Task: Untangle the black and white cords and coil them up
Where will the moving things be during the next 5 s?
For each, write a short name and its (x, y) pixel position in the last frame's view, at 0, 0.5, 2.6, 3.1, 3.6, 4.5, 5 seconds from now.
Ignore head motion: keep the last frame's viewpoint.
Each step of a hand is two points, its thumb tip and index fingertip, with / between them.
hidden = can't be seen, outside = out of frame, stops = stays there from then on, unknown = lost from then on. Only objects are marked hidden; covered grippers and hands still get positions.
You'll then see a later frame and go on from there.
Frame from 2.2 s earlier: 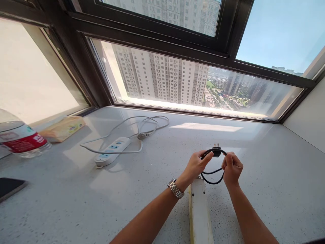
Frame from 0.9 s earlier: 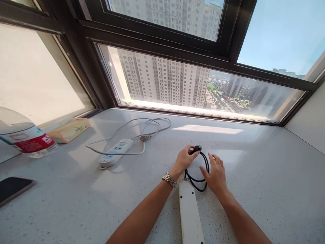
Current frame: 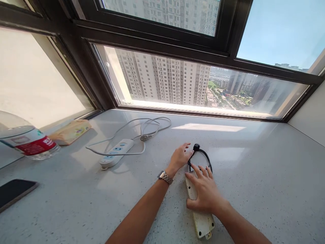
yellowed power strip with black cord: (199, 203) (272, 170) (291, 177) stops
white power strip with white cord: (117, 153) (117, 153) (119, 152) (116, 153) (116, 153) (147, 146) (160, 149)
left hand: (193, 151)/(192, 145) (162, 146)/(159, 139) unknown
right hand: (188, 202)/(185, 174) (262, 161)/(257, 155) (212, 141)/(213, 154) (242, 140)/(233, 154) (257, 129)/(237, 131) (184, 162)/(195, 166) (216, 145)/(221, 151)

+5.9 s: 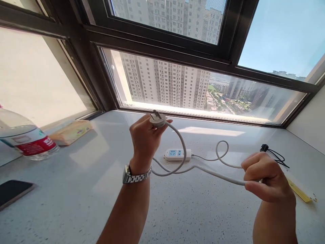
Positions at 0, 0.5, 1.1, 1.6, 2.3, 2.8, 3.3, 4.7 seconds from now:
white power strip with white cord: (177, 155) (176, 155) (173, 157) (184, 161) (205, 161) (221, 171) (207, 170) (158, 153)
left hand: (173, 120)/(166, 124) (223, 161)/(207, 158) (204, 149)/(208, 155) (51, 108)/(86, 138) (143, 114)/(138, 126) (218, 164)/(220, 159) (214, 143)/(211, 148) (180, 129)/(185, 126)
right hand: (243, 185)/(258, 195) (232, 163)/(234, 170) (211, 155)/(215, 165) (203, 149)/(215, 154) (235, 140)/(248, 154) (232, 139)/(226, 157) (220, 133)/(203, 138) (234, 141)/(195, 146)

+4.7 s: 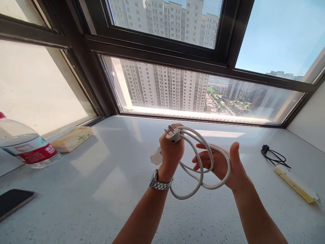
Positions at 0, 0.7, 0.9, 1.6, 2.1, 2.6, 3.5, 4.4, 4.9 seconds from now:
white power strip with white cord: (158, 157) (170, 171) (166, 175) (174, 168) (186, 146) (205, 146) (184, 200) (209, 184) (257, 152)
left hand: (180, 132)/(185, 130) (192, 140)/(194, 139) (193, 144)/(195, 141) (200, 143)/(190, 156) (201, 139)/(186, 156) (199, 132)/(202, 149) (194, 140)/(190, 147) (187, 151)/(179, 149) (187, 176)/(183, 162)
right hand: (234, 144)/(196, 149) (216, 149)/(209, 150) (218, 146)/(211, 149) (208, 159)/(213, 162) (208, 147)/(210, 154) (224, 141)/(229, 149) (207, 144)/(207, 149) (199, 176)/(195, 162) (243, 154)/(240, 149)

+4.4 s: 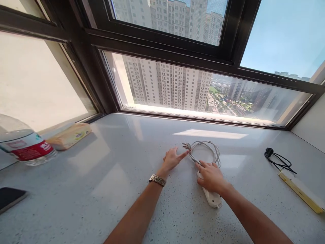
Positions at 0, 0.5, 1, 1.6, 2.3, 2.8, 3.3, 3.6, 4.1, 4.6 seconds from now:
yellowed power strip with black cord: (301, 191) (301, 191) (301, 191) (301, 191) (291, 182) (283, 171) (274, 158) (266, 148) (261, 152) (261, 155)
white power strip with white cord: (209, 190) (260, 155) (260, 158) stops
left hand: (187, 152)/(179, 150) (186, 178)/(182, 163) (189, 180)/(182, 187) stops
right hand: (198, 178)/(195, 164) (245, 157)/(242, 152) (204, 182)/(214, 190) (207, 180)/(214, 189) (268, 151)/(273, 151) unknown

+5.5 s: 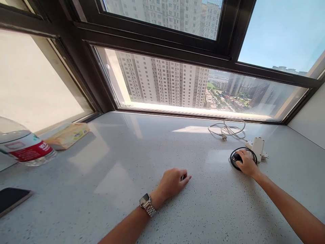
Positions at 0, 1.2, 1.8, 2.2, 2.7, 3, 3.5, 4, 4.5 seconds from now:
right hand: (237, 159)/(235, 154) (236, 168)/(233, 161) (238, 163)/(241, 165) (241, 148)/(243, 151) (248, 177)/(235, 166) (244, 170)/(241, 172) (255, 141)/(252, 146) (286, 151)/(288, 149) (253, 165)/(252, 158)

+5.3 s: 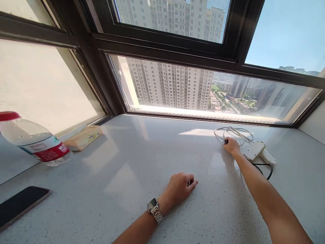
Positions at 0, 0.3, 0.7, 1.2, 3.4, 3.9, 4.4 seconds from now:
yellowed power strip with black cord: (254, 151) (253, 151) (261, 159) (255, 160) (302, 160) stops
white power strip with white cord: (267, 156) (268, 157) (280, 153) (272, 149) (303, 143) stops
left hand: (196, 181)/(189, 188) (197, 172)/(194, 174) (240, 156)/(230, 154) (223, 142)/(224, 139) (35, 126)/(81, 139) (156, 118)/(172, 124) (164, 123)/(182, 132)
right hand: (225, 145)/(224, 142) (222, 148)/(221, 145) (227, 134)/(232, 138) (208, 137)/(222, 120) (249, 170)/(246, 148) (189, 168)/(192, 176) (204, 166)/(210, 174)

